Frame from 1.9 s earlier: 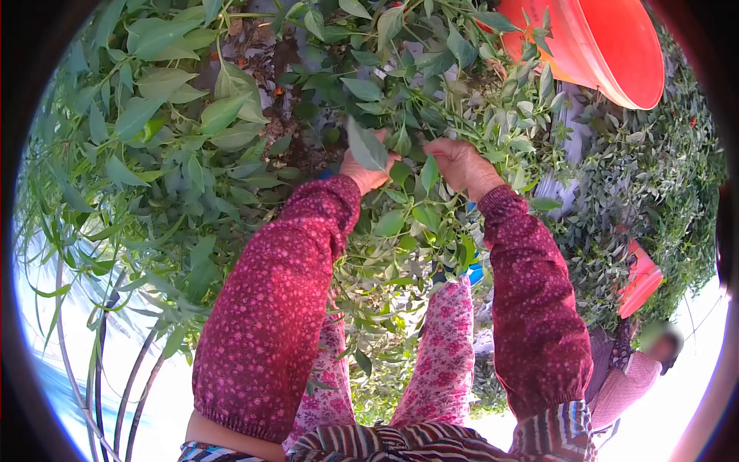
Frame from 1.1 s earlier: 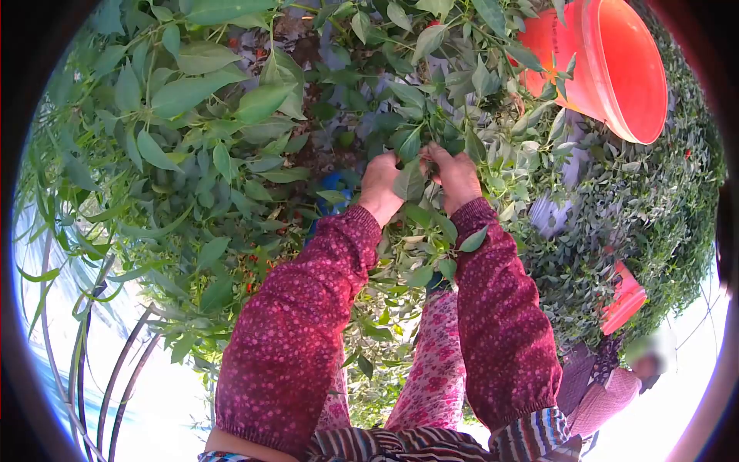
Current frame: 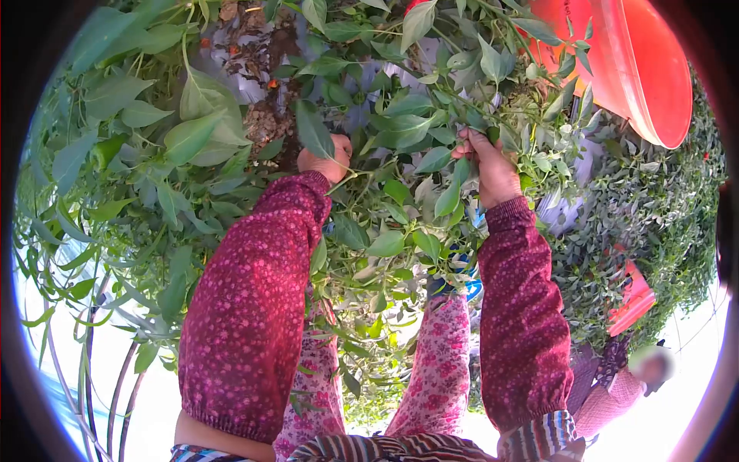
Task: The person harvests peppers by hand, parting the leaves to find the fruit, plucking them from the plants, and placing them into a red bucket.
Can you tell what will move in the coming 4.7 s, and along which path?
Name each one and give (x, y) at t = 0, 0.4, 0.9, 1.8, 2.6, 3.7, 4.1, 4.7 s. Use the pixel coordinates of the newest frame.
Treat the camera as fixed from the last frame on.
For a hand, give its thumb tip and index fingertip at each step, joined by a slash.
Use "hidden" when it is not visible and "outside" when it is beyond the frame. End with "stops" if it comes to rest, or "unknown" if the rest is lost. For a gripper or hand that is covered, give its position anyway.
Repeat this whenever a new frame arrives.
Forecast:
left hand: (343, 158)/(345, 153) (363, 110)/(342, 91) (333, 89)/(331, 92) (408, 106)/(404, 104) (392, 122)/(390, 101) (630, 91)/(625, 98) (622, 88)/(619, 94) (382, 50)/(396, 34)
right hand: (472, 130)/(459, 134) (465, 137)/(453, 141) (460, 138)/(449, 140) (457, 145)/(446, 149) (459, 143)/(448, 147) (433, 191)/(431, 174) (413, 200)/(421, 170) (418, 202)/(410, 157)

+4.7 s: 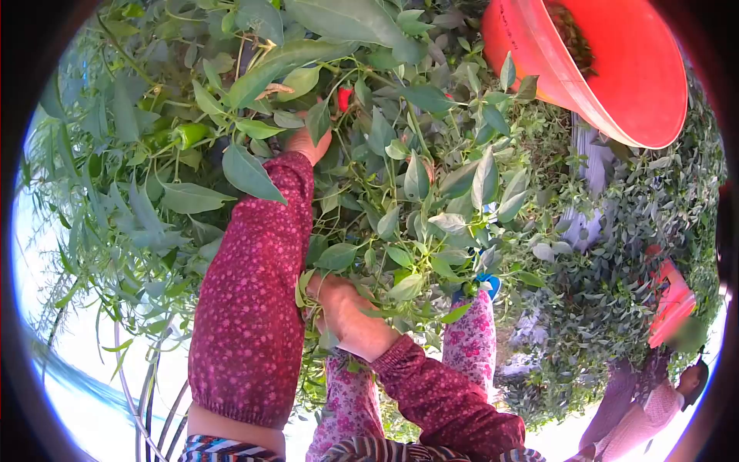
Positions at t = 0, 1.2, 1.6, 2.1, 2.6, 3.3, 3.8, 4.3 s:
handful of green peppers: hidden hidden (164, 235) (194, 285) (241, 344) hidden hidden (215, 381)
left hand: (316, 126)/(321, 105) (189, 186)/(197, 175) (137, 173)/(153, 162) (274, 333)/(263, 298) (231, 338)/(248, 322) (174, 319)/(184, 304) (294, 375)/(295, 360) (234, 389)/(229, 372)
right hand: (323, 317)/(308, 282) (295, 297)/(292, 279) (297, 294)/(294, 277) (294, 268)/(282, 259) (282, 230)/(260, 220) (273, 245)/(260, 235) (250, 299)/(238, 271) (273, 253)/(279, 263)

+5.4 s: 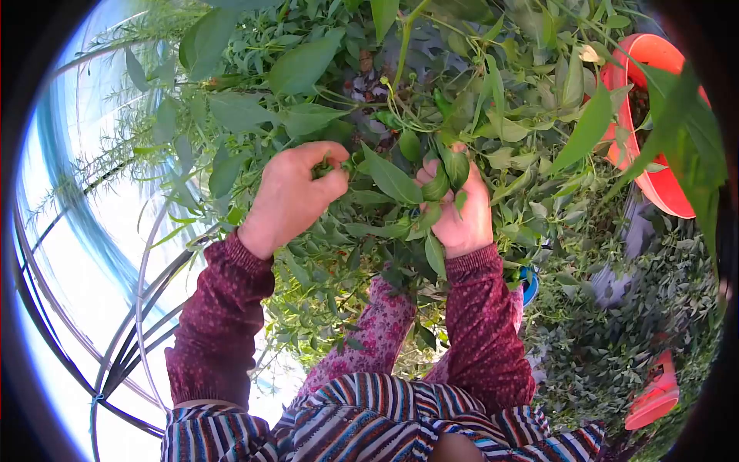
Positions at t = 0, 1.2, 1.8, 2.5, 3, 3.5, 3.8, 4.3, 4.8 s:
handful of green peppers: (328, 169) (270, 209) (552, 162) (703, 168) hidden hidden hidden hidden hidden
long green pepper: hidden hidden hidden hidden hidden (511, 120) (471, 151) (455, 229) (448, 255)
left hand: (337, 170)/(337, 159) (290, 215)/(292, 195) (391, 278)/(422, 262) unknown
right hand: (464, 149)/(452, 148) (446, 166)/(432, 156) (415, 164)/(382, 166) (384, 200)/(370, 186) (381, 220)/(373, 198) (410, 220)/(396, 202) (508, 150)/(499, 142) (457, 125)/(436, 132) (448, 122)/(439, 126)

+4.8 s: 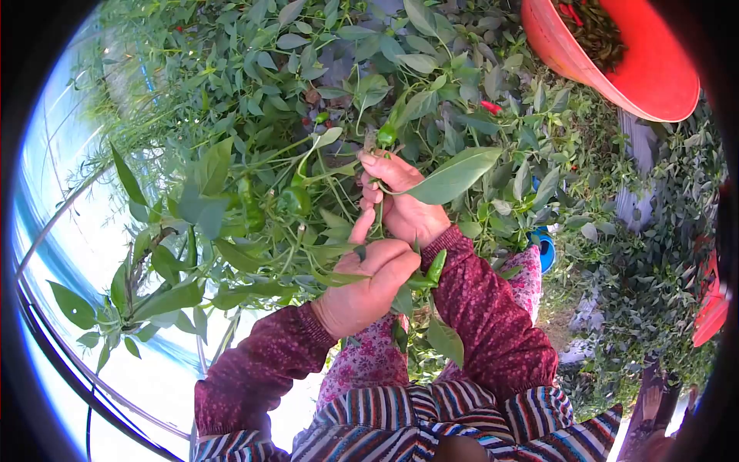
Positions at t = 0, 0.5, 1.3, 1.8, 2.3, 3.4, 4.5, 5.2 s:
long green pepper: (420, 282) (364, 279) (383, 138) (384, 164) (489, 32) hidden (420, 113) (424, 108)
left hand: (394, 269)/(410, 258) (318, 281)/(329, 246) (393, 155)/(399, 152) (395, 166)/(393, 156) (476, 39)/(483, 35) (454, 74)/(444, 78) (423, 126)/(433, 119) (434, 126)/(440, 109)
right hand: (369, 158)/(368, 160) (363, 168)/(364, 166) (394, 176)/(387, 163) (393, 177)/(383, 167) (374, 190)/(370, 182) (381, 195)/(376, 177) (554, 119)/(545, 119) (500, 106)/(498, 101)

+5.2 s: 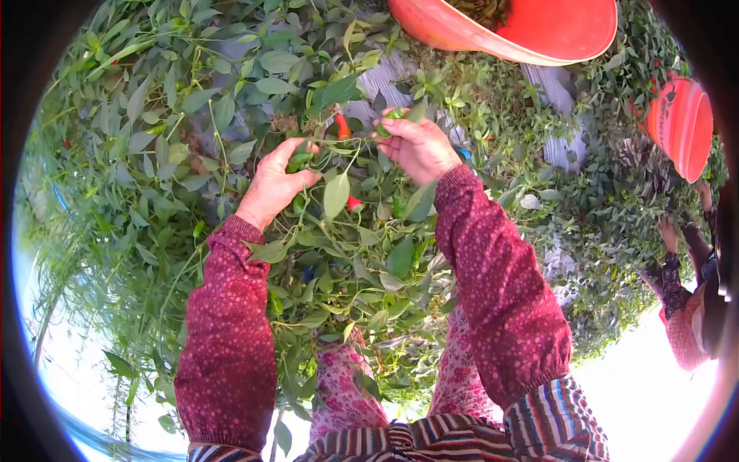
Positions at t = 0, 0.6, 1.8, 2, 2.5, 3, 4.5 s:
red-orange pepper: (342, 126) (342, 126) (331, 183) (338, 222) (444, 180) hidden hidden
bunch of green peppers: (390, 121) (393, 209) hidden hidden (444, 205) (427, 130) hidden
left hand: (317, 176)/(318, 153) (336, 184)/(341, 168) (321, 206)/(333, 188) (316, 214)/(329, 195) (316, 207)/(333, 189) (322, 211)/(338, 193) (317, 100)/(325, 96)
right hand: (383, 122)/(380, 116) (371, 204)/(373, 189) (330, 201)/(346, 185) (339, 230)/(348, 216) (442, 183)/(433, 173) (416, 139)/(405, 126) (353, 93)/(361, 97)

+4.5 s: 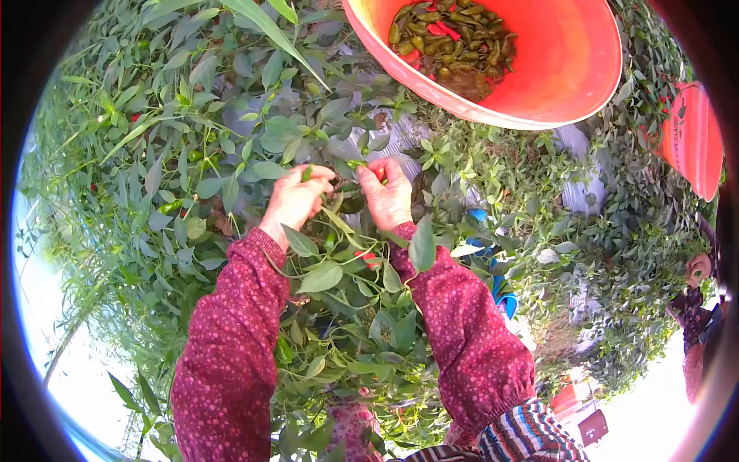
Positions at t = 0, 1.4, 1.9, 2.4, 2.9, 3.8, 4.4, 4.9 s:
bunch of green peppers: hidden hidden hidden (314, 205) (321, 197) (342, 166) (355, 148) (295, 154)
left hand: (323, 181)/(331, 176) (244, 151)/(268, 146) (226, 163)/(250, 164) (253, 178)/(261, 170) (241, 172)/(263, 165) (263, 161)/(279, 162) (210, 176)/(219, 178) (223, 188)/(231, 187)
right hand: (358, 170)/(367, 173) (299, 145)/(296, 116) (284, 186)/(284, 181) (302, 175)/(289, 180) (321, 172)/(296, 169) (295, 189)/(291, 178) (343, 130)/(336, 119) (265, 138)/(266, 137)

